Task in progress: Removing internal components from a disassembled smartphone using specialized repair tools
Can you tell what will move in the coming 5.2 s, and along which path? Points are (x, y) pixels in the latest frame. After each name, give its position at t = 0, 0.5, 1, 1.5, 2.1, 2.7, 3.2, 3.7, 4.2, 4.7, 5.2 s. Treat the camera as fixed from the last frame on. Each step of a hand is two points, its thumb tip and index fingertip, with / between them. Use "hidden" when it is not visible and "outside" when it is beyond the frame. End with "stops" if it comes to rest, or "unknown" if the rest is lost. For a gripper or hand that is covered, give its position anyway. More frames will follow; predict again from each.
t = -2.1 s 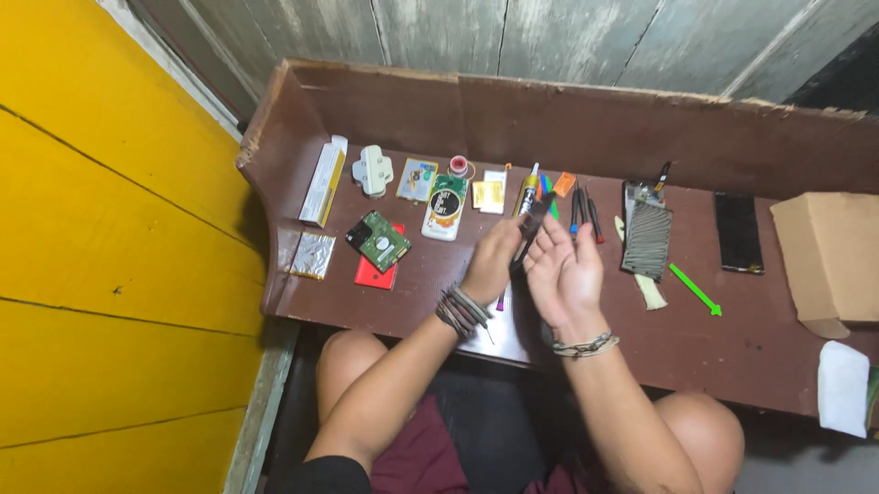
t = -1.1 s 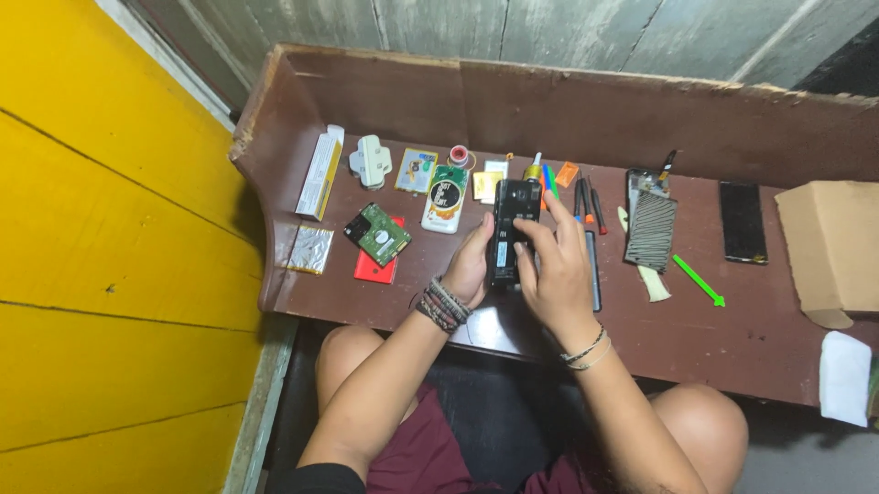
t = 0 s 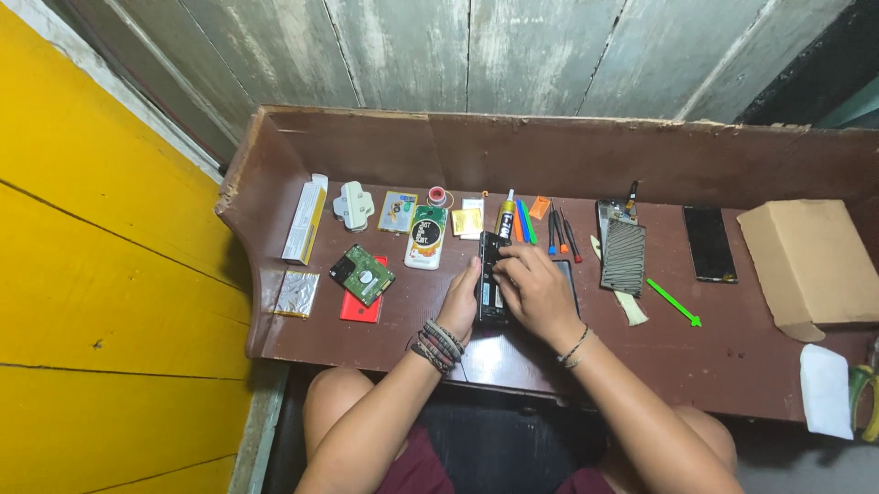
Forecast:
black smartphone with its back removed: (493, 279) (491, 280) (497, 296) (491, 270) (490, 242) (497, 238) (475, 249) (458, 258) (457, 266) (472, 280) (477, 282)
black precision screwdriver with purple cap: (475, 324) (475, 324) (475, 324) (475, 324) (475, 324) (475, 324) (475, 324) (488, 305) (529, 271) (517, 275) (520, 272)
left hand: (474, 260)/(492, 255) (475, 261)/(495, 256) (493, 275)/(512, 284) (468, 253)/(490, 254) (458, 234)/(475, 221) (472, 252)/(484, 227) (461, 237)/(461, 210) (438, 240)/(442, 222) (421, 227)/(465, 224) (433, 237)/(488, 230) (448, 246)/(495, 236)
right hand: (499, 274)/(498, 272) (500, 279)/(499, 275) (514, 295)/(517, 289) (511, 272)/(509, 255) (520, 278)/(524, 246) (530, 273)/(534, 246) (506, 288)/(507, 256) (486, 336)/(491, 322) (542, 287)/(538, 248) (553, 285)/(535, 269) (550, 280)/(535, 266)

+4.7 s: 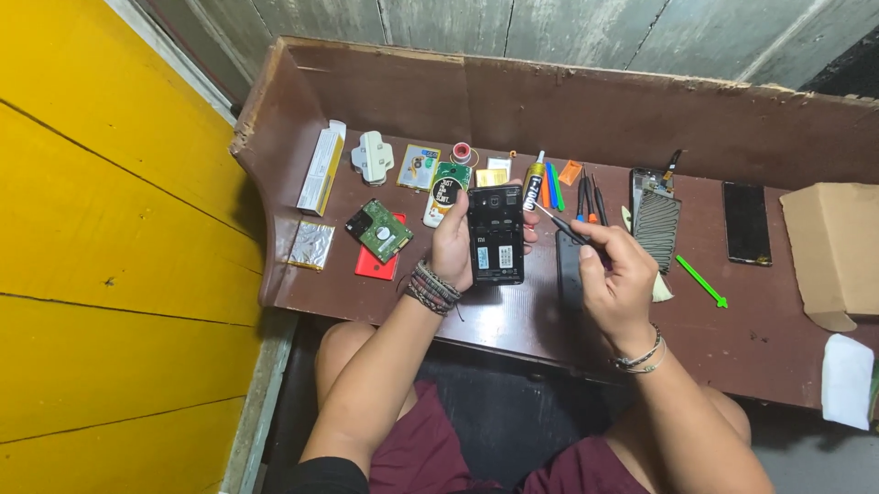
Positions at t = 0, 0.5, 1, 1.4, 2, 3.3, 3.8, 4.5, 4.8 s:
black smartphone with its back removed: (496, 235) (502, 238) (514, 256) (515, 263) (515, 255) (517, 261) stops
black precision screwdriver with purple cap: (567, 229) (568, 226) (588, 228) (592, 223) (582, 230) (585, 234) (588, 235) (590, 232) (593, 229)
left hand: (457, 186)/(517, 181) (473, 197)/(524, 188) (503, 215)/(533, 205) (494, 218)/(526, 220) (479, 209)/(531, 221) (485, 219)/(533, 226) stops
right hand: (587, 245)/(568, 227) (584, 239)/(569, 224) (599, 219)/(587, 210) (585, 218)/(590, 213) (579, 234)/(575, 225) (582, 238)/(575, 230) (589, 235)/(582, 232) (597, 229)/(593, 224) (591, 234)/(590, 225)

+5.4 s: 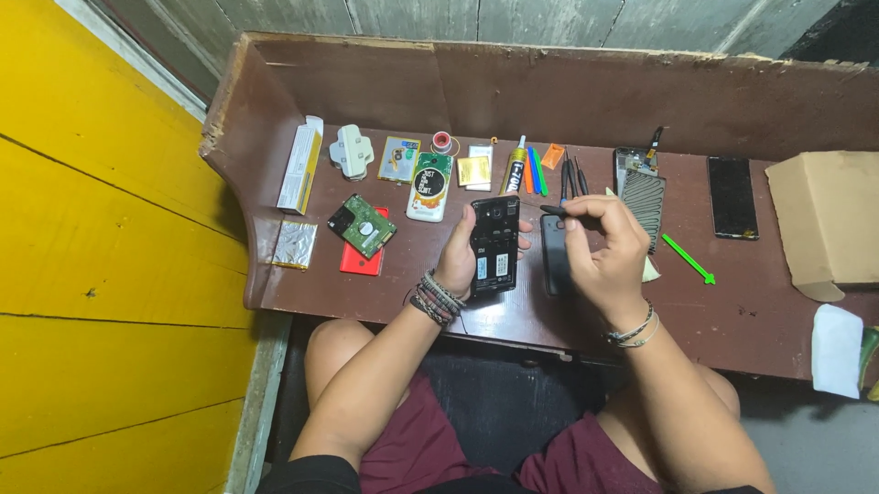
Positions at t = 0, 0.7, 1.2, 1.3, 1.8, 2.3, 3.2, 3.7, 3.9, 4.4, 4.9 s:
black smartphone with its back removed: (494, 246) (490, 251) (503, 270) (504, 270) (493, 269) (493, 269) (494, 258) (504, 247) (514, 250) (519, 254) (521, 255)
black precision screwdriver with purple cap: (558, 210) (578, 209) (599, 229) (605, 231) (610, 241) (634, 240) (566, 214) (557, 214) (559, 218) stops
left hand: (465, 203)/(512, 205) (498, 224)/(489, 216) (512, 251)/(491, 226) (515, 255)/(492, 227) (571, 245)/(567, 237) (570, 254)/(565, 245) (509, 266)/(483, 213) (510, 225)/(505, 198) (521, 227)/(517, 197) (524, 231)/(522, 195) (526, 236)/(527, 199)
right hand: (573, 213)/(568, 213) (589, 212)/(589, 202) (610, 231)/(607, 218) (615, 232)/(612, 221) (618, 244)/(616, 232) (640, 245)/(640, 235) (570, 217)/(568, 208) (565, 217)/(561, 208) (558, 221)/(550, 210) (565, 218)/(556, 209) (570, 215)/(557, 205)

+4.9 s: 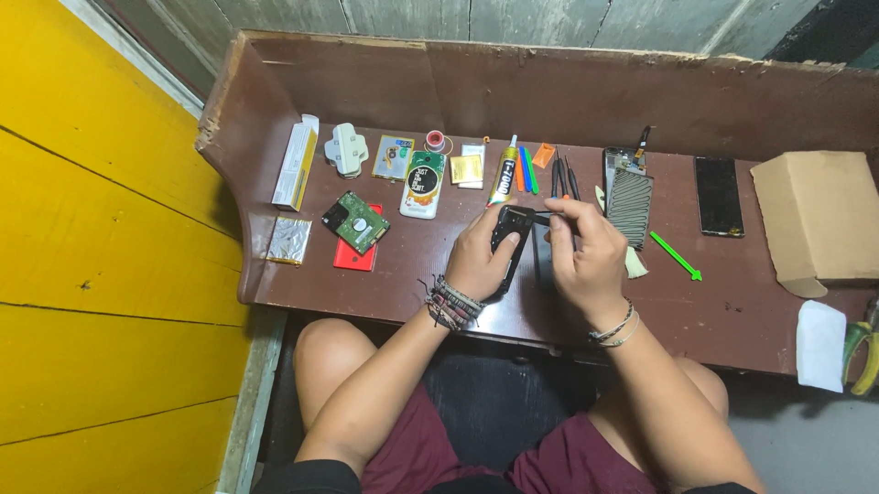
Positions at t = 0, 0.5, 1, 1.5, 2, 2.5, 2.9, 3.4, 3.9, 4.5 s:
black smartphone with its back removed: (508, 250) (502, 255) (502, 256) (501, 256) (497, 253) (495, 256) (490, 250) (493, 252) stops
left hand: (516, 235)/(517, 199) (509, 233)/(504, 202) stops

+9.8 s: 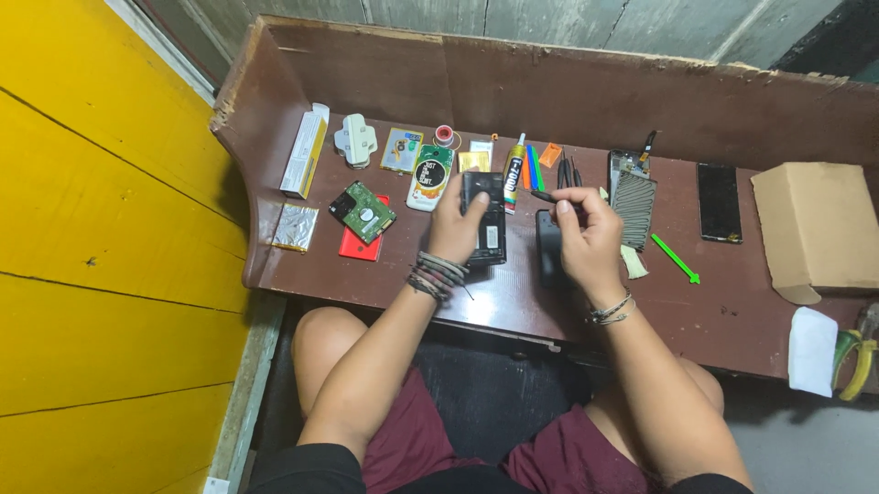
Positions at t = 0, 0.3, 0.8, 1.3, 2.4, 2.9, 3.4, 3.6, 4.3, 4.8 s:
black smartphone with its back removed: (483, 218) (477, 210) (476, 217) (478, 213) (477, 215) (481, 216) (482, 208) (486, 190) (502, 211) (480, 190)
black precision screwdriver with purple cap: (552, 198) (534, 208) (501, 258) (497, 267) (477, 265) stops
left hand: (487, 197)/(478, 171) (468, 185)/(463, 161) (481, 201)/(470, 175) (481, 211)/(464, 165) (474, 210)/(465, 164) (463, 203)/(465, 168) (480, 210)/(477, 177) (473, 209)/(481, 178) (523, 223)/(537, 200) (477, 194)/(472, 164)
right hand: (563, 202)/(552, 196) (547, 216)/(534, 208) (505, 274)/(502, 262) (501, 274)/(507, 269) (517, 250)/(519, 233) (520, 246)/(520, 236) (540, 217)/(525, 207) (561, 218)/(524, 213) (593, 202)/(538, 183) (578, 188)/(533, 169)

